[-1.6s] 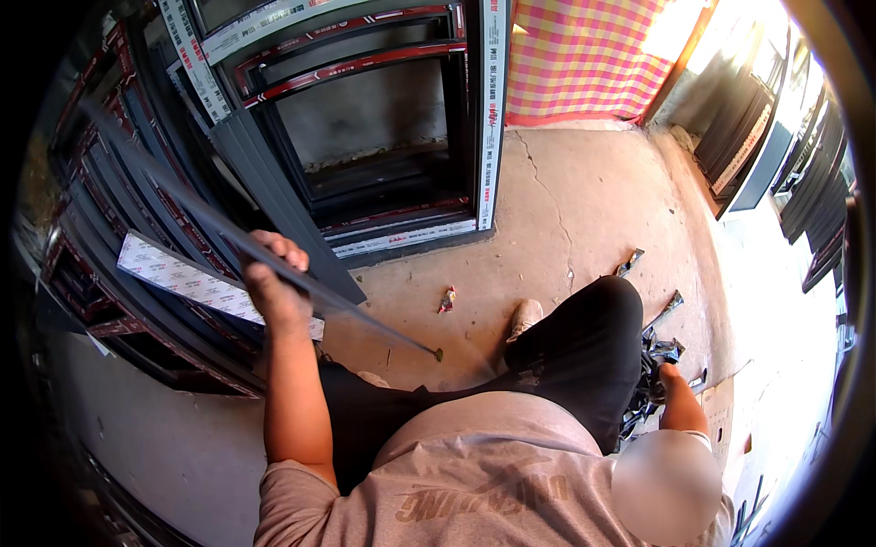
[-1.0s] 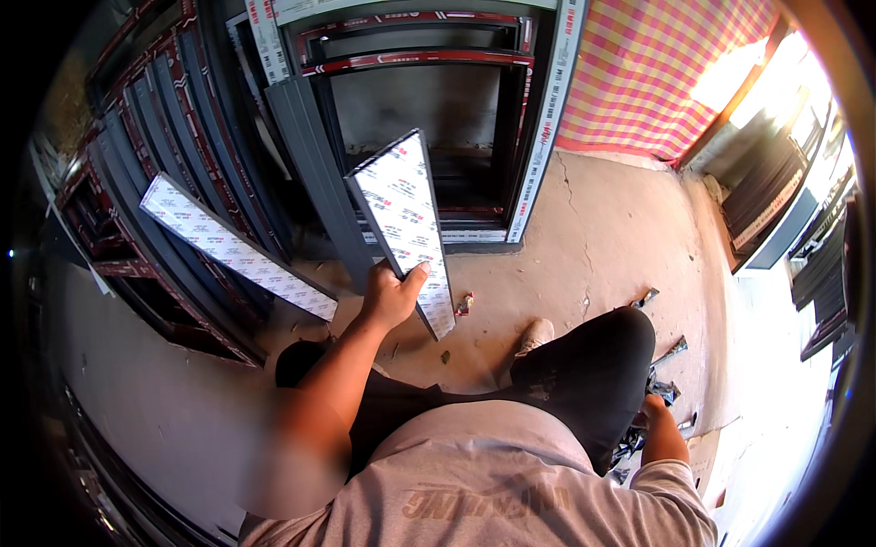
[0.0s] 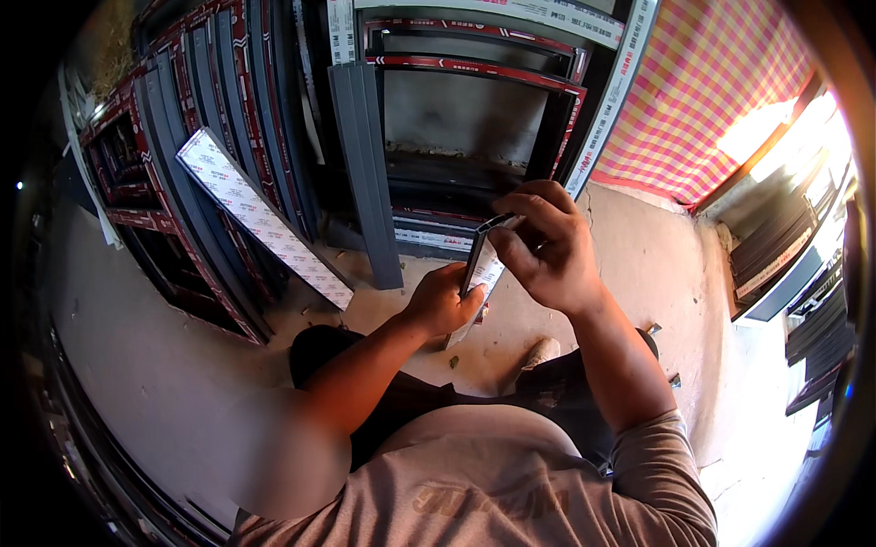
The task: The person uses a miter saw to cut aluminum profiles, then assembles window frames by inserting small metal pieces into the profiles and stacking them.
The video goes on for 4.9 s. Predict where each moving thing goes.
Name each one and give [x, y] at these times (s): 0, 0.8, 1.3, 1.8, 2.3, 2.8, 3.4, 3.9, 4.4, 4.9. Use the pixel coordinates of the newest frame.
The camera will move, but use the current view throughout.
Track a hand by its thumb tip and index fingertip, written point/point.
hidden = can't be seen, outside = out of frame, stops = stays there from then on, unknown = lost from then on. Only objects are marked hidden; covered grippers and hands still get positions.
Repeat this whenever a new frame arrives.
grey aluminum slat: [479, 273] [492, 260] [495, 251] [497, 252] [513, 287] [479, 270] [372, 241] [325, 269] [309, 191] [374, 179]
protective film strip: hidden hidden [501, 248] [504, 250] [519, 301] [516, 272] [507, 259] [581, 312] [662, 449] [657, 472]
left hand: [484, 291]/[483, 279] [489, 284]/[488, 273] [491, 278]/[487, 273] [492, 280]/[487, 276] [509, 328]/[522, 283] [497, 311]/[492, 259] [199, 265]/[274, 156] [92, 238]/[126, 182] [262, 160]/[267, 133] [365, 143]/[358, 144]
right hand: [500, 240]/[501, 210] [522, 210]/[513, 198] [510, 212]/[517, 217] [521, 219]/[524, 229] [504, 287]/[507, 288] [555, 247]/[540, 245] [583, 267]/[579, 263] [696, 337]/[699, 335] [687, 449]/[687, 453] [664, 461]/[664, 466]

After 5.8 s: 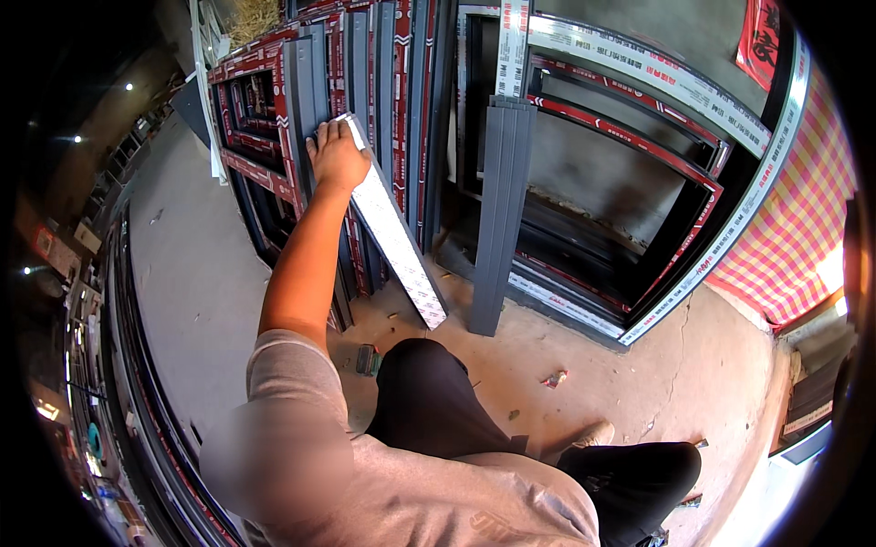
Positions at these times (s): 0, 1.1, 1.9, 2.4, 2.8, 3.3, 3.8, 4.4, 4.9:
grey aluminum slat: [387, 230] [583, 402] [583, 393] [597, 372] [590, 371] [580, 345] [596, 288] [348, 250] [538, 239]
protective film strip: hidden hidden hidden [614, 366] [615, 369] [607, 371] [590, 368] [713, 478] outside
left hand: [364, 146]/[343, 118] [608, 376]/[613, 354] [617, 367]/[619, 354] [620, 369]/[612, 355] [601, 398]/[616, 337] [575, 389]/[591, 353] [596, 383]/[613, 291] [148, 198]/[192, 135] [521, 260]/[508, 230]
right hand: [669, 527]/[667, 530] [639, 365]/[643, 333] [648, 354]/[642, 332] [629, 355]/[627, 364] [631, 358]/[631, 366] [664, 361]/[659, 363] [612, 385]/[614, 380] [699, 532]/[695, 537] outside

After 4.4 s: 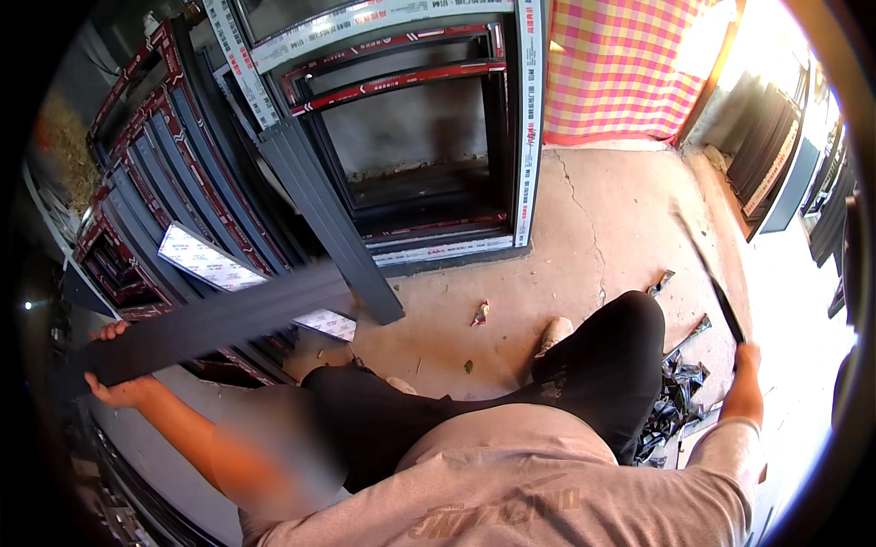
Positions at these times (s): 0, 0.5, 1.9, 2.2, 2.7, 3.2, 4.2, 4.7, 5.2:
grey aluminum slat: [219, 321] [306, 229] [440, 281] [438, 280] [440, 282] [437, 281] [438, 277] [448, 265] [435, 278]
protective film strip: [720, 294] [709, 392] hidden hidden hidden hidden hidden hidden hidden
left hand: [102, 367]/[104, 312] [327, 250]/[317, 233] [460, 296]/[455, 279] [458, 294]/[454, 279] [457, 296]/[455, 282] [453, 292]/[452, 280] [454, 289]/[449, 274] [455, 282]/[449, 270] [455, 313]/[449, 272]
right hand: [746, 347]/[746, 353] [715, 401]/[717, 402] [420, 243]/[422, 216] [416, 242]/[419, 216] [422, 237]/[419, 218] [427, 229]/[417, 211] [411, 219]/[419, 226] [436, 212]/[444, 218] [407, 245]/[414, 256]

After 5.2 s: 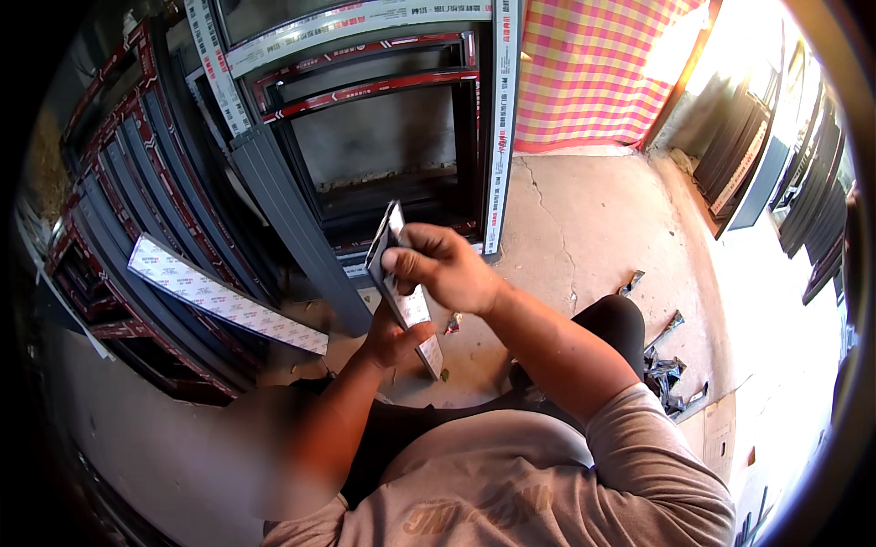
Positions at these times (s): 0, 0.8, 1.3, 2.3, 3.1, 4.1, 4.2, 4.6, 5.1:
grey aluminum slat: [404, 290] [392, 280] [305, 251] [228, 265] [297, 235] [286, 236] stops
grey aluminum slat: [223, 298] [223, 298] [223, 298] [223, 298] [223, 298] [216, 304] [222, 306] [287, 276] [435, 311]
protective film strip: [411, 290] [469, 281] [412, 310] [693, 388] [671, 405] hidden hidden hidden hidden
left hand: [426, 325]/[417, 284] [418, 309]/[403, 268] [377, 310]/[356, 239] [213, 260]/[210, 252] [288, 234]/[273, 232] [168, 258]/[146, 241] [177, 261]/[152, 244] [286, 289]/[283, 275] [440, 301]/[440, 288]
right hand: [386, 255]/[391, 266] [527, 239]/[513, 248] [438, 313]/[436, 302] [695, 388]/[698, 389] [672, 391]/[675, 391] [684, 340]/[688, 339] [693, 326]/[696, 325] [653, 239]/[651, 244] [427, 265]/[409, 243]

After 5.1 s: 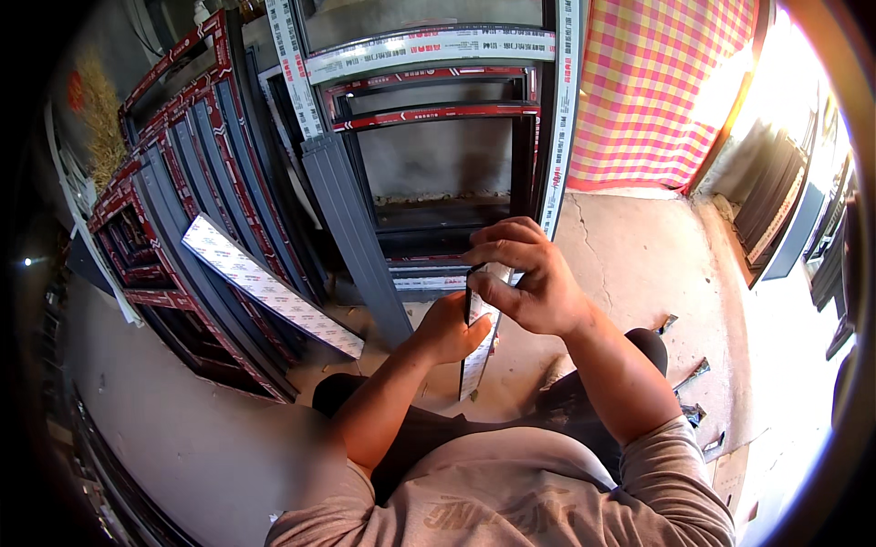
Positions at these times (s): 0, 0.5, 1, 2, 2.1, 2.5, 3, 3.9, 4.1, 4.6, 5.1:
grey aluminum slat: [479, 328] [475, 326] [477, 321] [475, 305] [475, 300] [444, 293] [450, 263] [371, 318] [297, 299] [424, 261] [432, 267]
protective film strip: hidden hidden hidden [478, 297] [482, 287] [506, 346] [495, 322] [639, 289] [740, 334] [680, 434] [692, 416]
left hand: [487, 318]/[487, 307] [487, 323]/[487, 311] [488, 321]/[490, 304] [486, 320]/[488, 285] [481, 321]/[487, 282] [462, 314]/[462, 271] [475, 314]/[466, 273] [147, 348]/[152, 262] [129, 347]/[135, 281] [316, 296]/[334, 234] [452, 296]/[449, 286]
right hand: [484, 281]/[472, 259] [484, 284]/[472, 266] [493, 275]/[473, 266] [489, 266]/[495, 275] [495, 263]/[503, 271] [562, 333]/[566, 337] [486, 305]/[489, 288] [701, 295]/[705, 300] [739, 382]/[739, 391] [677, 449]/[676, 451] [692, 432]/[694, 428]

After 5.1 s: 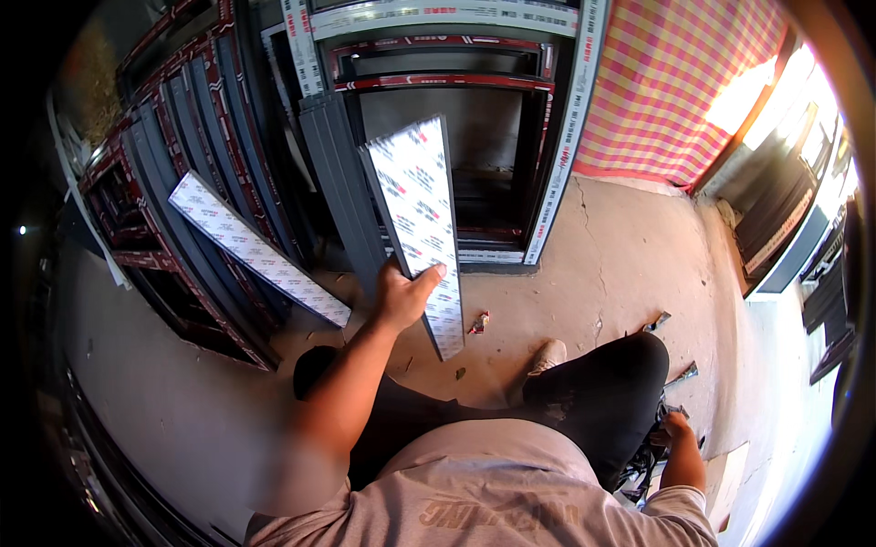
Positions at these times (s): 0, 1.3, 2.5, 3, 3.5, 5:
grey aluminum slat: [423, 235] [457, 273] [448, 279] [455, 280] [437, 265] [290, 317]
protective film strip: hidden hidden [452, 276] [456, 272] [483, 313] [578, 290]
left hand: [441, 269]/[438, 258] [464, 299]/[462, 286] [468, 309]/[470, 258] [474, 313]/[472, 262] [454, 290]/[453, 237] [89, 362]/[90, 262]
right hand: [666, 431]/[667, 426] [460, 226]/[466, 199] [455, 252]/[459, 245] [468, 248]/[471, 257] [512, 310]/[530, 311] [670, 280]/[672, 280]

